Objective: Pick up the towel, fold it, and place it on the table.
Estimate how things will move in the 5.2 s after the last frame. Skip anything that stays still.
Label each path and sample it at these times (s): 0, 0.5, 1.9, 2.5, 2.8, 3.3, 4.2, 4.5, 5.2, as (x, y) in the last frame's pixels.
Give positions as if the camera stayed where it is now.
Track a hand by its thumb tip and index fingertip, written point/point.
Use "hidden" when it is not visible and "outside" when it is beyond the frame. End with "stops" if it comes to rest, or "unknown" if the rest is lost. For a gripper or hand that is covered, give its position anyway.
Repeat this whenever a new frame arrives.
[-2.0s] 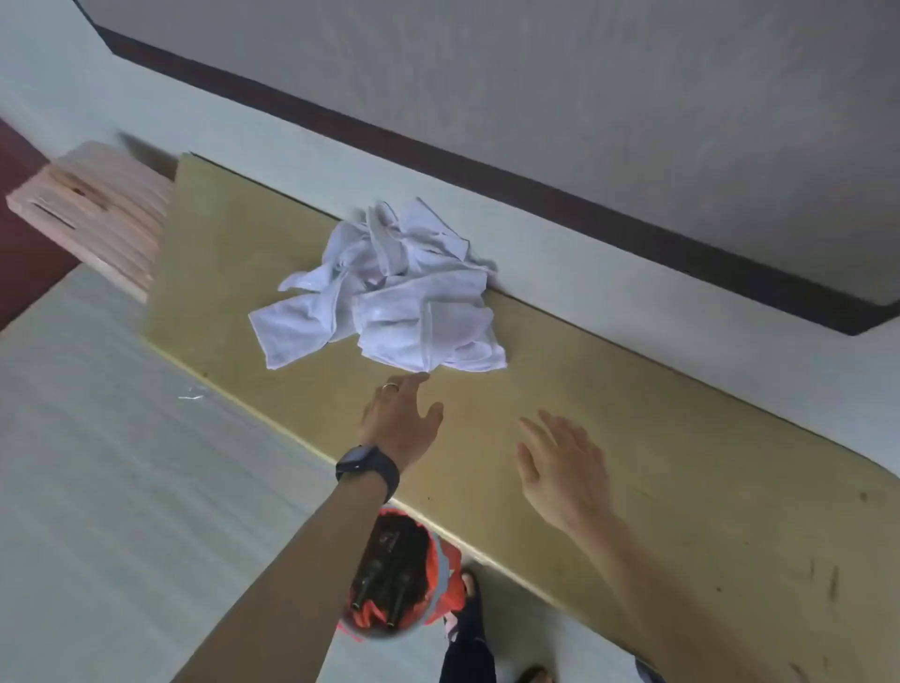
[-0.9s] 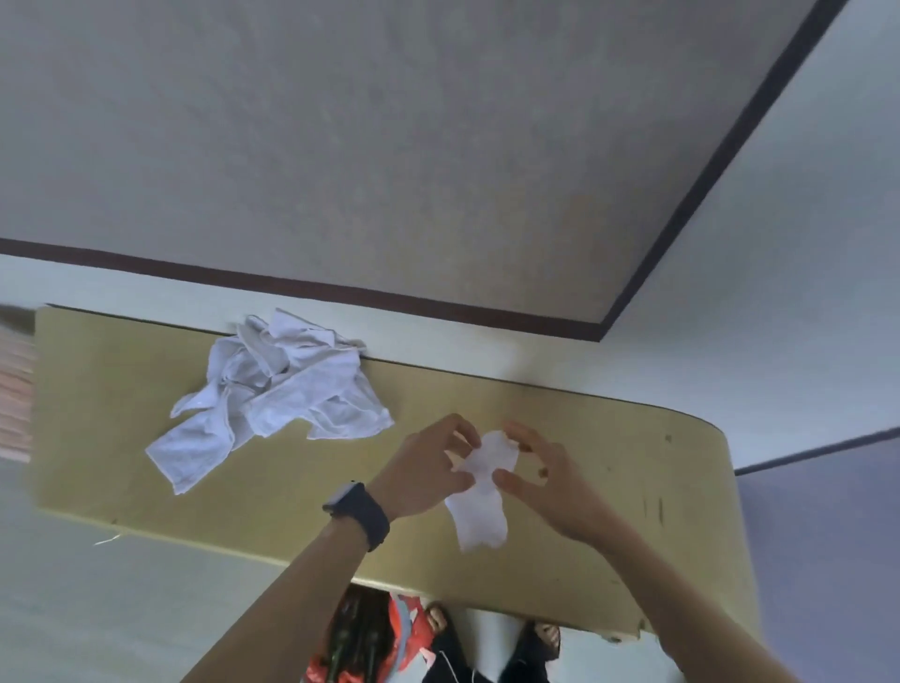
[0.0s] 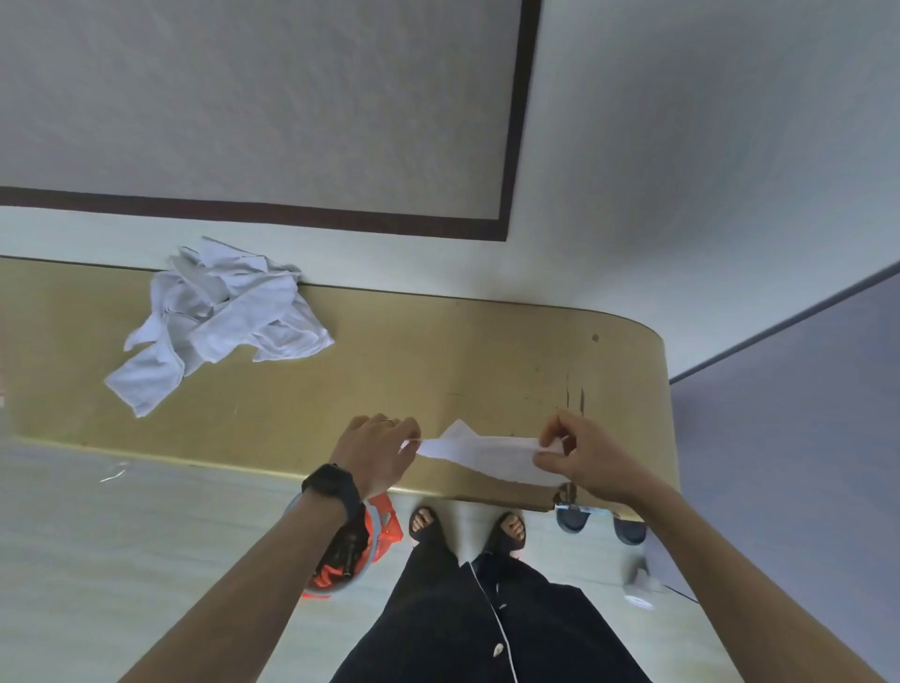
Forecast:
small white towel: (485, 453) (445, 382) (440, 437) (441, 436) (443, 437) (448, 431) (464, 393) (461, 390) (448, 423)
left hand: (415, 436)/(413, 438) (369, 340)/(370, 341) (389, 404)/(395, 404) (384, 405)/(391, 405) (381, 407)/(386, 409) (377, 421)/(389, 411) (471, 364)/(494, 345) (436, 449)/(440, 436) (403, 483)/(423, 489)
right hand: (535, 461)/(543, 448) (540, 353)/(534, 346) (515, 424)/(510, 419) (513, 416)/(509, 416) (512, 417)/(509, 417) (515, 423)/(515, 425) (478, 447)/(484, 463) (465, 477)/(471, 456) (473, 505)/(468, 495)

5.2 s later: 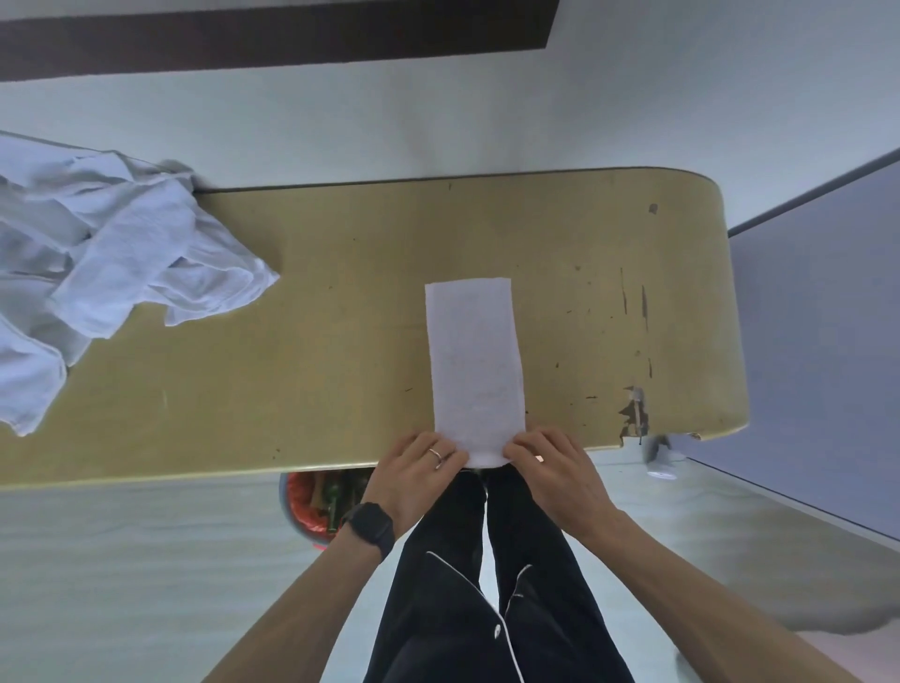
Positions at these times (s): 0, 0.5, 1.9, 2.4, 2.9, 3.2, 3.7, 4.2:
small white towel: (475, 370) (472, 339) (469, 288) (474, 289) (491, 366) (503, 367) (488, 369) (485, 362)
left hand: (429, 459)/(455, 458) (436, 332)/(445, 330) (430, 231)/(430, 236) (430, 238)/(430, 243) (439, 354)/(432, 355) (477, 329)/(460, 328) (459, 350)/(447, 358) (450, 333)/(454, 359)
right hand: (521, 461)/(513, 452) (518, 337)/(512, 332) (509, 235)/(507, 244) (507, 237)/(509, 246) (490, 296)/(507, 286) (541, 357)/(560, 367) (520, 357)/(526, 361) (525, 317)/(524, 347)

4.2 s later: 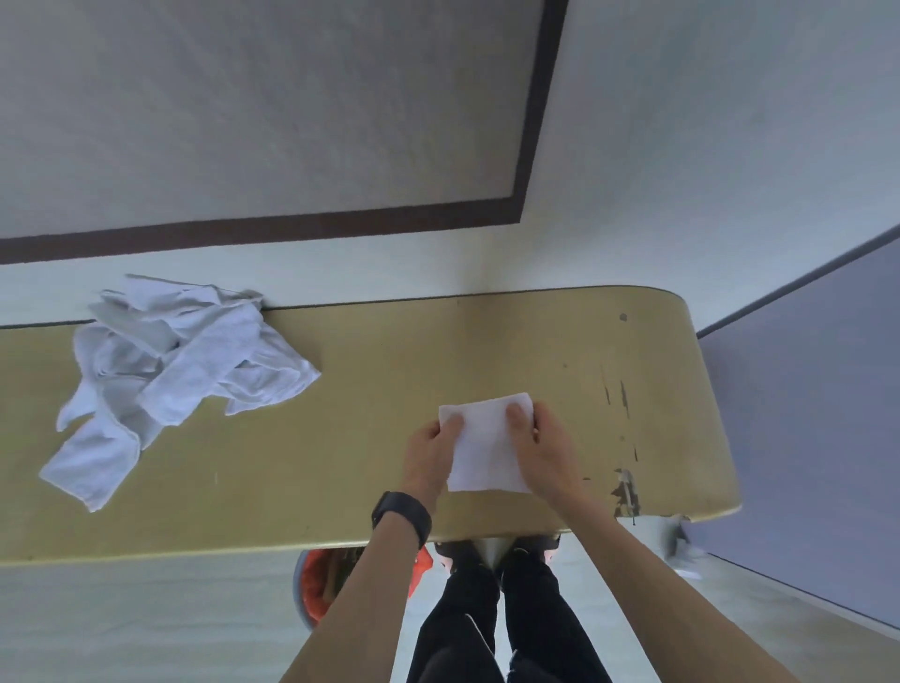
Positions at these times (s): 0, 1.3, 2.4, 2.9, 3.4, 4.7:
small white towel: (485, 444) outside hidden hidden hidden hidden
left hand: (457, 419)/(460, 441) outside unknown
right hand: (516, 406)/(517, 431) outside unknown

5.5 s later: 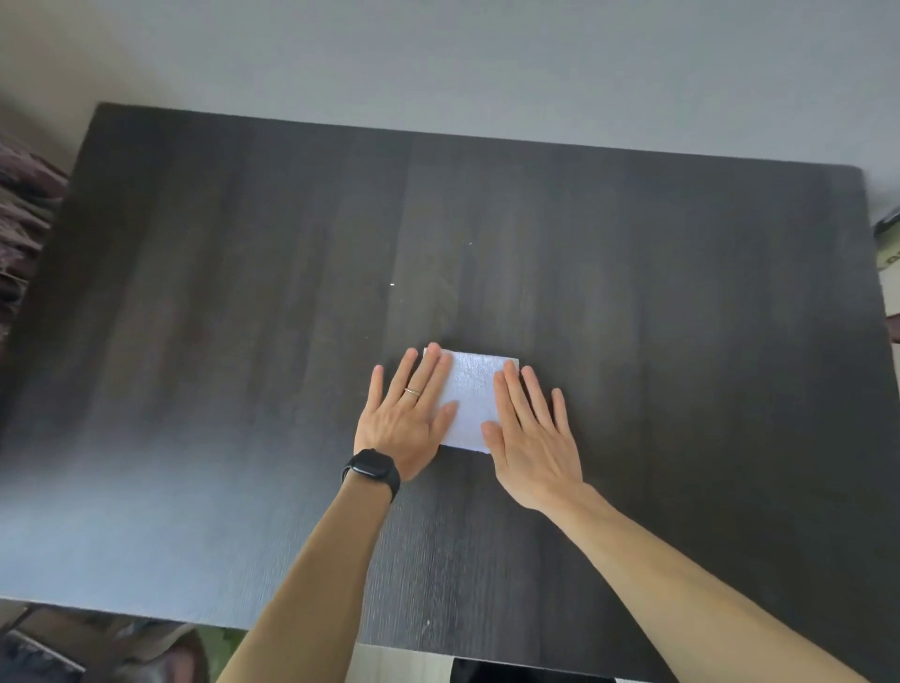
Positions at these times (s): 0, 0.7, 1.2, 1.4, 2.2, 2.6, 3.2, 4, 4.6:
left hand: (446, 402)/(436, 356) (465, 427)/(479, 385) (469, 430)/(481, 387) (476, 457)/(489, 405) outside unknown
right hand: (496, 422)/(507, 374) (500, 444)/(509, 443) (521, 473)/(529, 458) (563, 520)/(568, 495) outside unknown

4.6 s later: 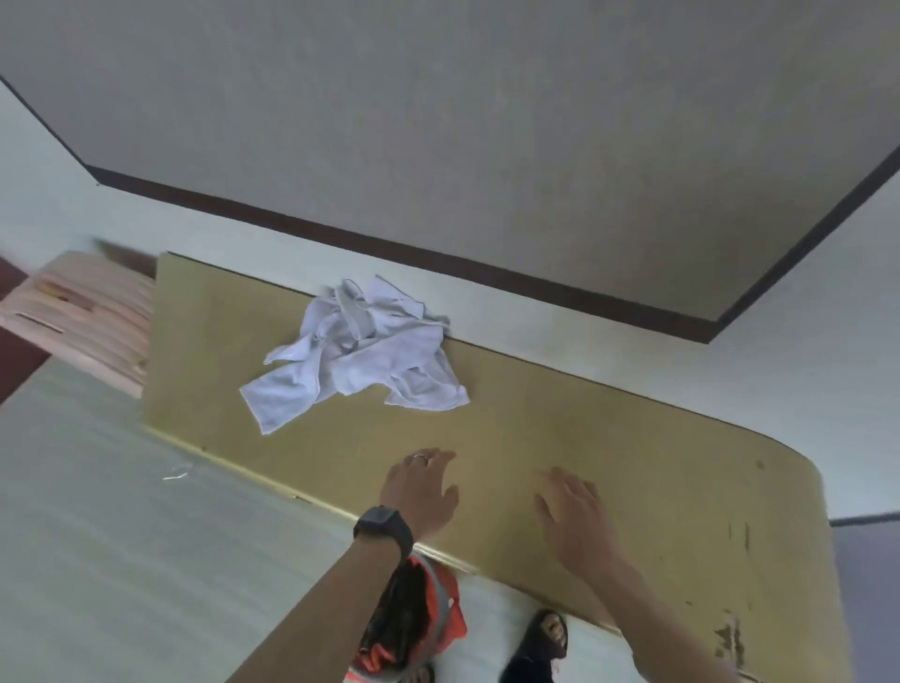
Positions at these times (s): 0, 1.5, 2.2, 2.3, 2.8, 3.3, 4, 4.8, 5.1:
small white towel with red mark: (426, 377) (480, 293) (716, 497) (709, 498) (746, 429) (645, 491) (609, 522) (600, 514) (597, 514)
left hand: (455, 483)/(454, 447) (464, 239)/(485, 252) (602, 453)/(588, 456) (596, 449)/(582, 450) (626, 345)/(622, 347) (557, 514)/(561, 509) (541, 480)/(543, 483) (530, 459)/(532, 463) (527, 453)/(525, 457)
right hand: (538, 495)/(538, 470) (597, 354)/(597, 342) (784, 458)/(754, 459) (796, 476)/(766, 473) (851, 410)/(824, 404) (712, 561)/(698, 556) (675, 536)/(664, 532) (664, 509)/(659, 500) (668, 511)/(660, 503)

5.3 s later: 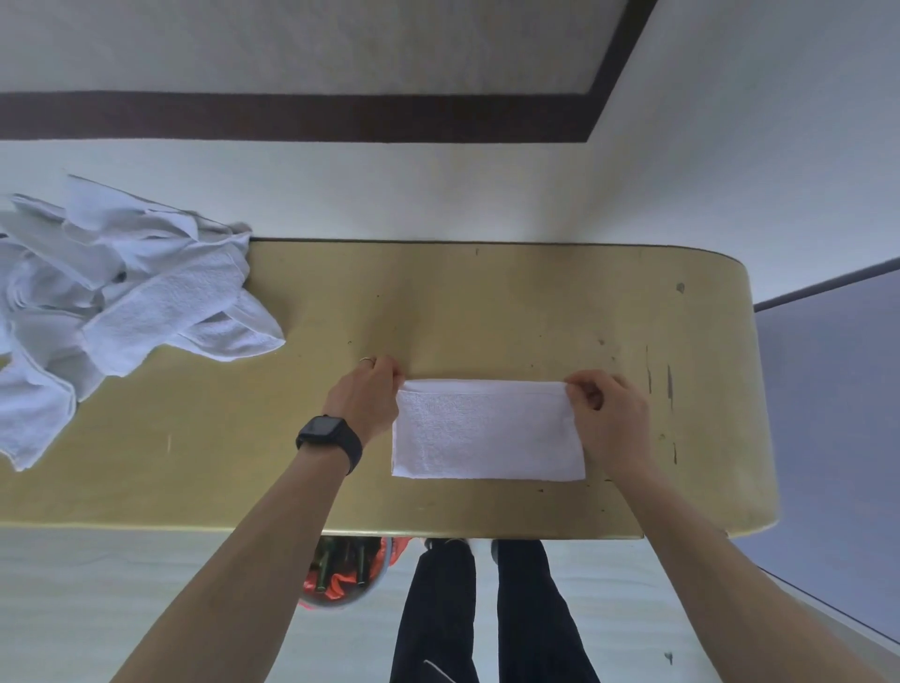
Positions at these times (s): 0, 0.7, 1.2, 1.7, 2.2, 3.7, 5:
small white towel with red mark: (488, 430) (491, 430) (482, 404) (475, 402) (470, 440) (468, 423) (495, 436)
left hand: (391, 371)/(393, 373) (431, 441)/(426, 419) (476, 358)/(501, 334) (439, 532)/(433, 487) (395, 532)/(419, 531) (427, 372)/(439, 370) (464, 402)/(444, 414)
right hand: (578, 388)/(569, 382) (565, 437)/(554, 423) (489, 508)/(494, 477) (491, 541)/(504, 485) (511, 533)/(505, 526) (508, 377)/(500, 376) (530, 416)/(552, 419)

